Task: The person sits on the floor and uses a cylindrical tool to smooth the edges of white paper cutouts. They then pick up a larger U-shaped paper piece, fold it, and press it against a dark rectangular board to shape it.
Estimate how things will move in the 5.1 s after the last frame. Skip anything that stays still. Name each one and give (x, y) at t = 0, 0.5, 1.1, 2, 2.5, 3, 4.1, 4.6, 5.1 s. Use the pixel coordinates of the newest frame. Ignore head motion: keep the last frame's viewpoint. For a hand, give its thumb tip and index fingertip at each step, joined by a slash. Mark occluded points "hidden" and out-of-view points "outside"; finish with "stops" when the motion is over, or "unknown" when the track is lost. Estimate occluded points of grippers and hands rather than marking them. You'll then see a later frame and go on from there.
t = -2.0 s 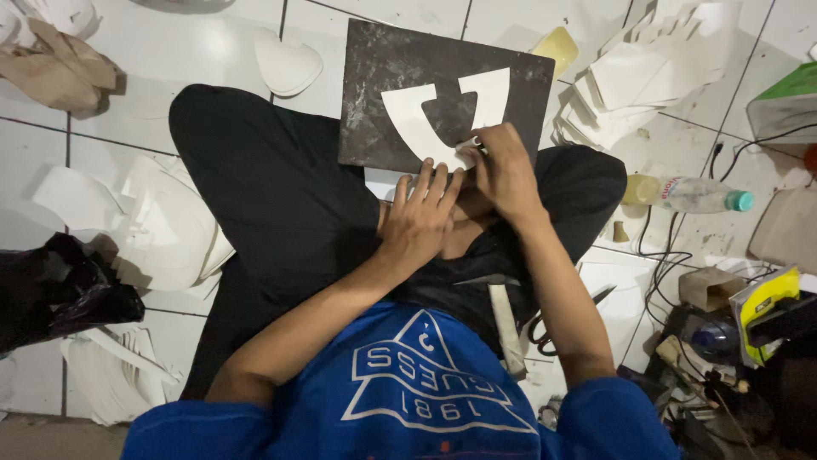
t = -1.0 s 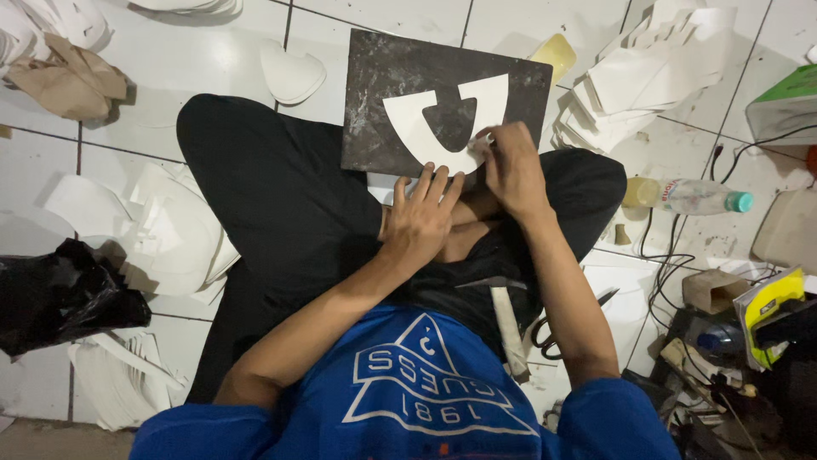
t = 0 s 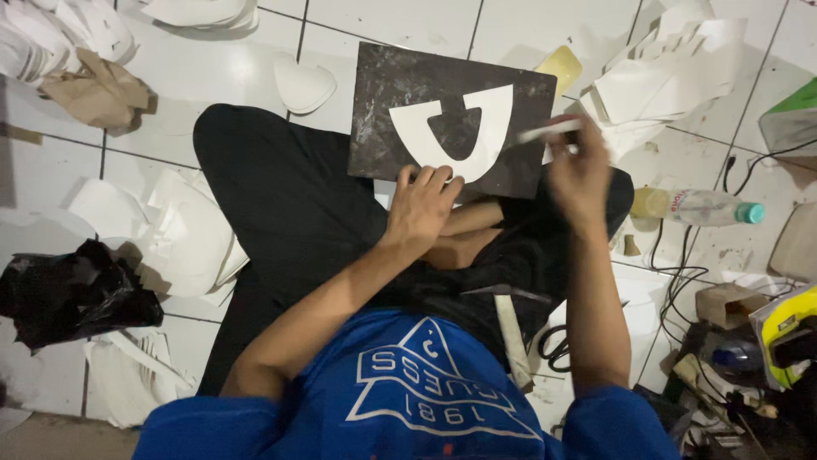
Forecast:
white cylindrical applicator tool: (549, 130) (595, 140) (598, 138) (602, 135) (601, 133) (600, 136) (591, 64) (573, 67) (564, 77)
white U-shaped cutout: (457, 166) (457, 162) (459, 160) (514, 13) outside outside stops
left hand: (451, 197)/(458, 183) (465, 191)/(463, 185) (468, 181)/(465, 182) outside outside outside (305, 91)/(271, 63) (316, 90)/(277, 57) (315, 92)/(278, 58)
right hand: (554, 137)/(556, 126) (595, 140)/(596, 137) (602, 138)/(600, 137) (602, 134)/(598, 134) (602, 132)/(599, 131) (602, 135)/(599, 133) (588, 63)/(595, 56) (565, 66)/(573, 65) (557, 75)/(563, 74)

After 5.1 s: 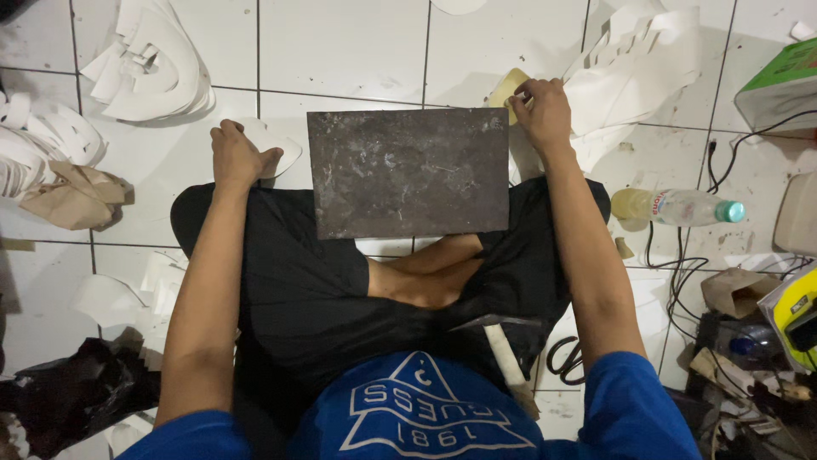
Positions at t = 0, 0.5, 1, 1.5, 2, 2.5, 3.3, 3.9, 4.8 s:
white cylindrical applicator tool: (520, 98) (529, 118) (524, 125) (524, 121) (556, 109) (661, 123) (527, 306) (531, 325) (511, 329)
white rounded triangular cutout with notch: (273, 146) (273, 146) (273, 146) (262, 151) (222, 129) (281, 211) (398, 345) (405, 364) (408, 376)
left hand: (280, 154)/(238, 129) (275, 152)/(238, 129) (283, 154)/(238, 130) (276, 161)/(229, 135) (222, 128)/(222, 123) (314, 194)/(306, 168) (432, 314)/(419, 300) (422, 335)/(409, 346) (423, 339)/(413, 352)
right hand: (512, 98)/(518, 96) (520, 115)/(524, 113) (514, 125)/(520, 123) (512, 121)/(523, 114) (554, 105)/(555, 106) (656, 128)/(668, 114) (515, 317)/(521, 295) (514, 338)/(526, 314) (489, 326)/(503, 324)

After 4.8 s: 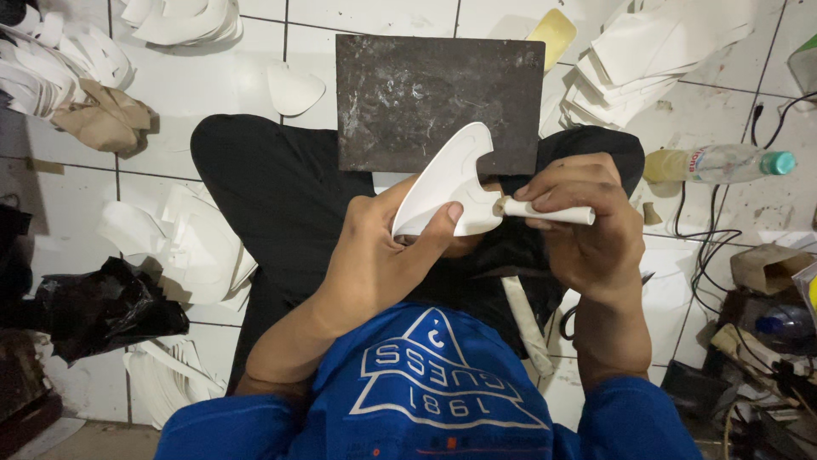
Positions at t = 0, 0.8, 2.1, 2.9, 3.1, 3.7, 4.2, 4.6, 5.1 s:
white cylindrical applicator tool: (546, 211) (535, 200) (530, 177) (535, 215) (488, 219) (534, 222) (591, 111) (568, 42) (554, 48)
white rounded triangular cutout with notch: (448, 187) (441, 181) (410, 158) (397, 155) (416, 175) (431, 229) (427, 227) (403, 199) (404, 187)
left hand: (454, 209)/(441, 230) (451, 207)/(434, 225) (437, 183)/(444, 148) (362, 177)/(421, 143) (398, 199)/(436, 151) (432, 216)/(444, 198) (429, 209)/(443, 202) (410, 184)/(413, 188) (409, 171)/(406, 181)
right hand: (523, 208)/(537, 208) (516, 194)/(522, 195) (514, 182)/(533, 163) (533, 232)/(540, 198) (480, 231)/(491, 209) (517, 235)/(532, 212) (577, 114)/(589, 104) (567, 44)/(575, 38) (548, 50)/(555, 44)

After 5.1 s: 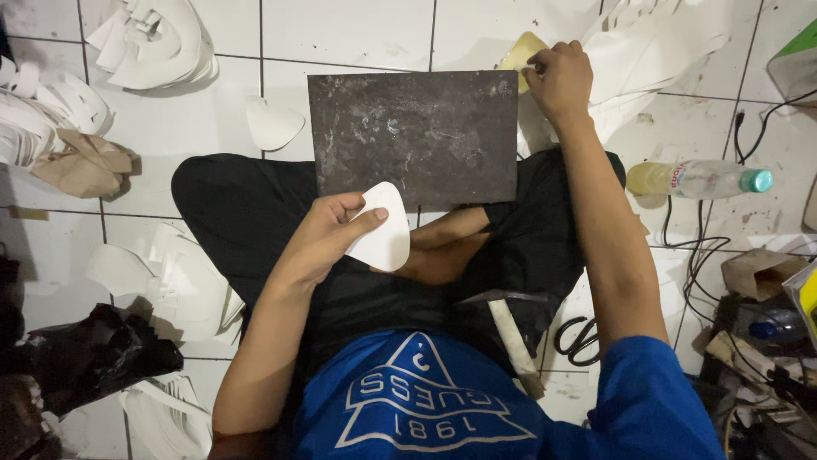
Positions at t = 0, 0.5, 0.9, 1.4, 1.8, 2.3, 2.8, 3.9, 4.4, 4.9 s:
white cylindrical applicator tool: (531, 68) (540, 90) (571, 80) (509, 224) (493, 239) (487, 246) (499, 245) (483, 243) (484, 270) (526, 243)
white rounded triangular cutout with notch: (382, 229) (390, 215) (391, 237) (421, 279) (421, 292) (417, 288) (424, 289) (413, 306) (414, 273) (418, 260)
left hand: (386, 214)/(384, 223) (392, 199)/(389, 209) (397, 220)/(410, 222) (421, 261)/(436, 246) (422, 277)/(437, 261) (419, 269)/(431, 268) (427, 266)/(429, 283) (421, 290)/(438, 283) (414, 252)/(414, 264) (423, 272)/(433, 242)
right hand: (525, 70)/(532, 64) (539, 94)/(544, 90) (571, 85)/(567, 77) (501, 234)/(513, 212) (477, 244)/(483, 230) (479, 254)/(478, 236) (491, 253)/(489, 231) (478, 246)/(474, 232) (478, 277)/(471, 261) (526, 243)/(524, 218)

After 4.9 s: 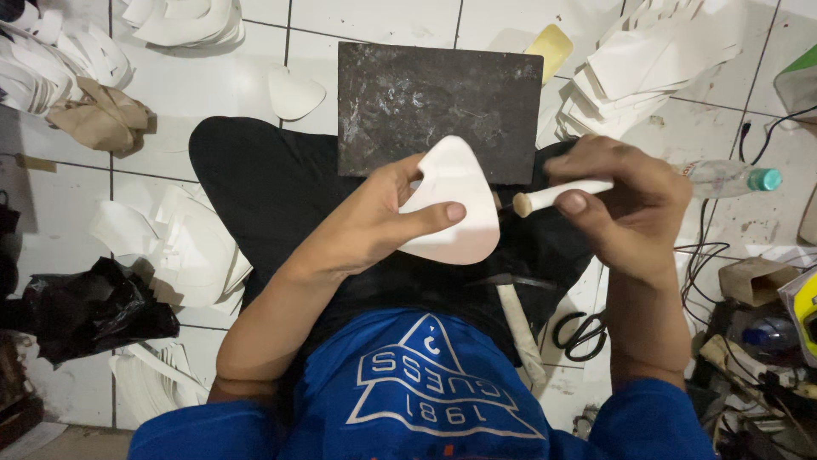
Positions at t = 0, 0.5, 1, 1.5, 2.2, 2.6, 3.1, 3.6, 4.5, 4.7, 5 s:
white cylindrical applicator tool: (562, 194) (543, 182) (526, 189) (525, 193) (530, 182) (542, 182) (541, 185) (544, 168) (631, 37) (578, 51) (555, 52)
white rounded triangular cutout with notch: (454, 204) (454, 204) (450, 201) (445, 192) (450, 192) (435, 178) (432, 179) (442, 187) (403, 146) (394, 149) (387, 150)
left hand: (461, 212)/(468, 191) (461, 209)/(445, 225) (457, 210)/(447, 221) (454, 199)/(448, 209) (457, 196)/(460, 197) (443, 192)/(459, 167) (448, 189)/(459, 165) (455, 200)/(466, 184) (402, 145)/(413, 128) (404, 154)/(411, 137) (406, 161)/(387, 135)
right hand: (562, 193)/(561, 170) (536, 191)/(534, 172) (512, 195)/(516, 187) (511, 206)/(510, 193) (514, 183)/(515, 177) (526, 184)/(530, 173) (521, 183)/(530, 172) (554, 157)/(532, 162) (623, 33)/(627, 28) (570, 50)/(580, 44) (542, 56)/(553, 50)

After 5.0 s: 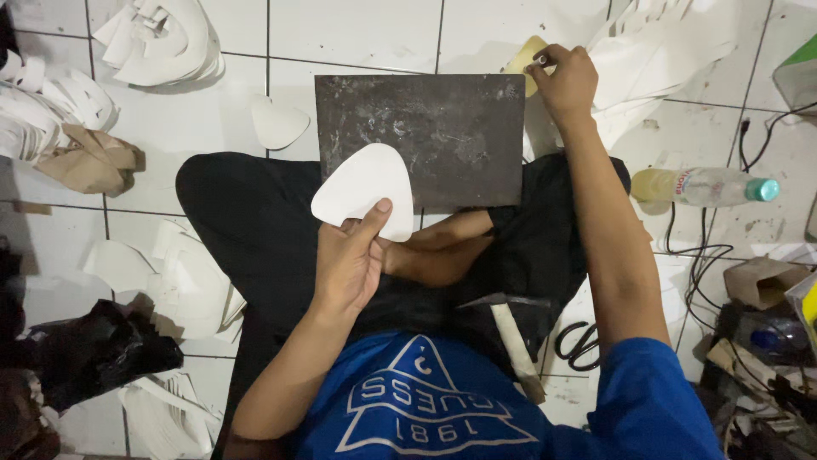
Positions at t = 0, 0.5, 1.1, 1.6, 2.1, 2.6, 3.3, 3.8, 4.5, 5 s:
white cylindrical applicator tool: (541, 61) (538, 67) (544, 91) (636, 118) (484, 230) (468, 246) (479, 255) (509, 264) (494, 253) (479, 273)
white rounded triangular cutout with notch: (366, 192) (358, 186) (358, 190) (380, 217) (390, 253) (384, 244) (389, 240) (390, 242) (390, 231) (369, 223)
left hand: (385, 204)/(366, 173) (377, 197)/(360, 170) (377, 203)/(358, 166) (406, 241)/(394, 207) (416, 276)/(392, 313) (411, 271)/(412, 246) (414, 263)/(409, 216) (416, 275)/(410, 207) (418, 263)/(404, 202) (398, 242)/(390, 207)
right hand: (528, 66)/(539, 59) (527, 69)/(537, 61) (536, 94)/(544, 84) (639, 137)/(646, 107) (474, 240)/(483, 217) (461, 253)/(463, 234) (481, 242)/(470, 248) (490, 274)/(506, 257) (481, 261)/(493, 245) (465, 273)/(469, 272)

